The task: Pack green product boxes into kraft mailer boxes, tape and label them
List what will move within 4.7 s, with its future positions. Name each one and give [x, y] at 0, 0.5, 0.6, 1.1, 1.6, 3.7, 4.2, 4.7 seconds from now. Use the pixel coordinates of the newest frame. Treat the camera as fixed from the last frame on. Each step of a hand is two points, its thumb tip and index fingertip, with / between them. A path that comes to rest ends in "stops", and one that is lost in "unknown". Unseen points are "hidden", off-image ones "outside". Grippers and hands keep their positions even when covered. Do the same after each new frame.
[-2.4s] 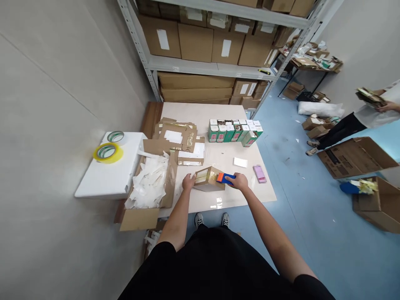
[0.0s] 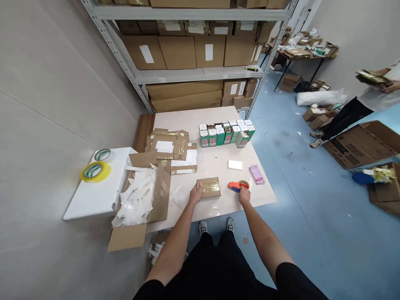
small kraft mailer box: [209, 187] [210, 187] [210, 187] [213, 177] [213, 182] stops
stack of white labels: [235, 165] [235, 165] [235, 165] [235, 165] [235, 165] [246, 159] [245, 163] [242, 164]
left hand: [201, 183]/[201, 182] [202, 182]/[202, 182] [202, 182]/[202, 182] [206, 188]/[203, 175] [218, 169]/[217, 163] [241, 157]/[238, 158] [239, 160]/[238, 161] [233, 156]/[231, 158]
right hand: [240, 192]/[240, 188] [220, 186]/[219, 184] [216, 186]/[215, 185] [220, 184]/[223, 178] [236, 167]/[237, 160] [255, 152]/[257, 158] unknown

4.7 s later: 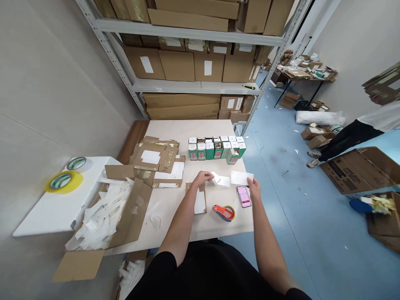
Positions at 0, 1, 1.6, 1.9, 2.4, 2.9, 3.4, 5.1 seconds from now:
white shipping label: [220, 179] [181, 186] [159, 191] [165, 193] [180, 206] [183, 207] [149, 216] outside
left hand: [216, 178]/[215, 179] [180, 192]/[181, 191] [161, 200]/[165, 196] [168, 200]/[164, 193] [171, 207]/[184, 203] [181, 210]/[185, 211] [133, 224]/[139, 229] outside

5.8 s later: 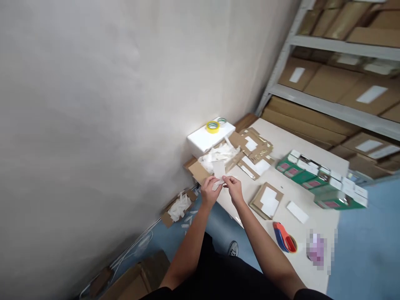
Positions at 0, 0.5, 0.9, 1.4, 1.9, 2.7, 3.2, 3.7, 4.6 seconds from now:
small kraft mailer box: [267, 201] [267, 201] [267, 201] [267, 201] [267, 201] [264, 198] [251, 188] [253, 185] [195, 191]
white shipping label: [219, 172] [258, 183] [256, 195] [256, 206] [254, 206] [257, 207] hidden hidden hidden
left hand: [219, 182]/[219, 180] [267, 190]/[260, 188] [263, 195]/[258, 194] [256, 198]/[254, 197] [255, 198]/[254, 197] [263, 208]/[263, 196] [249, 194]/[249, 184] [252, 196]/[249, 180] [207, 233]/[183, 215]
right hand: [222, 177]/[222, 182] [282, 194]/[279, 198] [269, 198]/[269, 201] [264, 204]/[267, 205] [263, 204]/[266, 205] [265, 210]/[269, 210] [255, 197]/[258, 195] [260, 195]/[263, 192] [213, 216]/[213, 205]

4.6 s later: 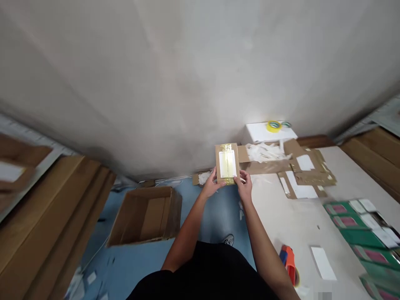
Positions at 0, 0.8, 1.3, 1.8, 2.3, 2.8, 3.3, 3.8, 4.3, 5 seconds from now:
small kraft mailer box: [227, 163] [136, 203] [134, 229] [150, 233] [150, 233] [150, 233] [150, 233] hidden hidden hidden
left hand: [226, 183]/[216, 165] [109, 223]/[100, 221] [102, 240]/[83, 257] [74, 251]/[62, 260] [80, 227]/[74, 226] [122, 187]/[118, 182] [199, 161]/[196, 154] [266, 167]/[266, 160] [300, 178]/[303, 176] [325, 209]/[330, 209]
right hand: [236, 177]/[239, 172] [116, 211]/[117, 206] [107, 226]/[109, 219] [82, 228]/[80, 224] [96, 208]/[99, 200] [143, 178]/[145, 170] [218, 163]/[222, 155] [287, 183]/[293, 179] [315, 203]/[326, 206] [337, 248]/[349, 257]

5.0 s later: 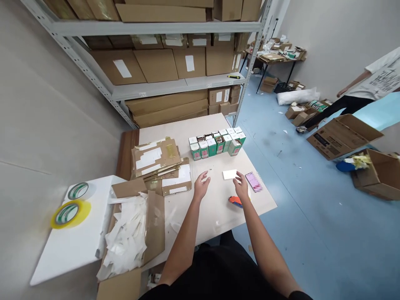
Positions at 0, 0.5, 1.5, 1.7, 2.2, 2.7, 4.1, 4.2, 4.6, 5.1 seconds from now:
orange and blue tape dispenser: [236, 201] [236, 201] [226, 197] [220, 193] [209, 196] [212, 181] [89, 246] [87, 248] [71, 247] [71, 247]
left hand: [210, 177]/[208, 172] [226, 169]/[223, 164] [210, 187]/[209, 182] [211, 183]/[210, 182] [197, 180]/[198, 183] [188, 199]/[170, 184] outside outside [139, 201]/[138, 194] [223, 161]/[220, 156]
right hand: [235, 179]/[237, 171] [244, 167]/[244, 162] [230, 200]/[232, 201] [225, 200]/[224, 197] [214, 205]/[214, 201] [213, 190]/[213, 186] [73, 265]/[67, 257] [75, 263]/[66, 256] [165, 200]/[161, 192] [235, 168]/[234, 163]

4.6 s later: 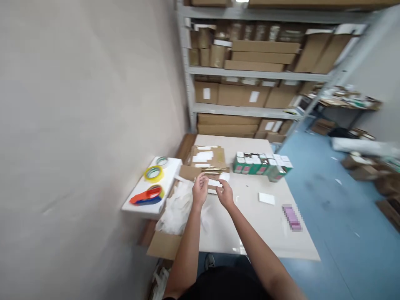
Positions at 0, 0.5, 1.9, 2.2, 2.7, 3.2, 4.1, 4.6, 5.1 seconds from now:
green product box: [276, 173] [276, 173] [271, 175] [271, 177] [270, 179] [269, 177] [235, 200] [237, 202] [236, 203]
left hand: [206, 177]/[204, 173] [272, 176]/[269, 172] [273, 177]/[273, 171] [272, 180]/[272, 173] [270, 175]/[268, 171] [271, 174]/[269, 172] [235, 199]/[232, 194] [236, 205]/[234, 195] [237, 211]/[234, 195]
right hand: [217, 187]/[215, 180] [280, 188]/[279, 183] [275, 177]/[274, 171] [275, 182]/[275, 177] [275, 177]/[273, 177] [275, 177]/[272, 177] [239, 200]/[237, 199] unknown

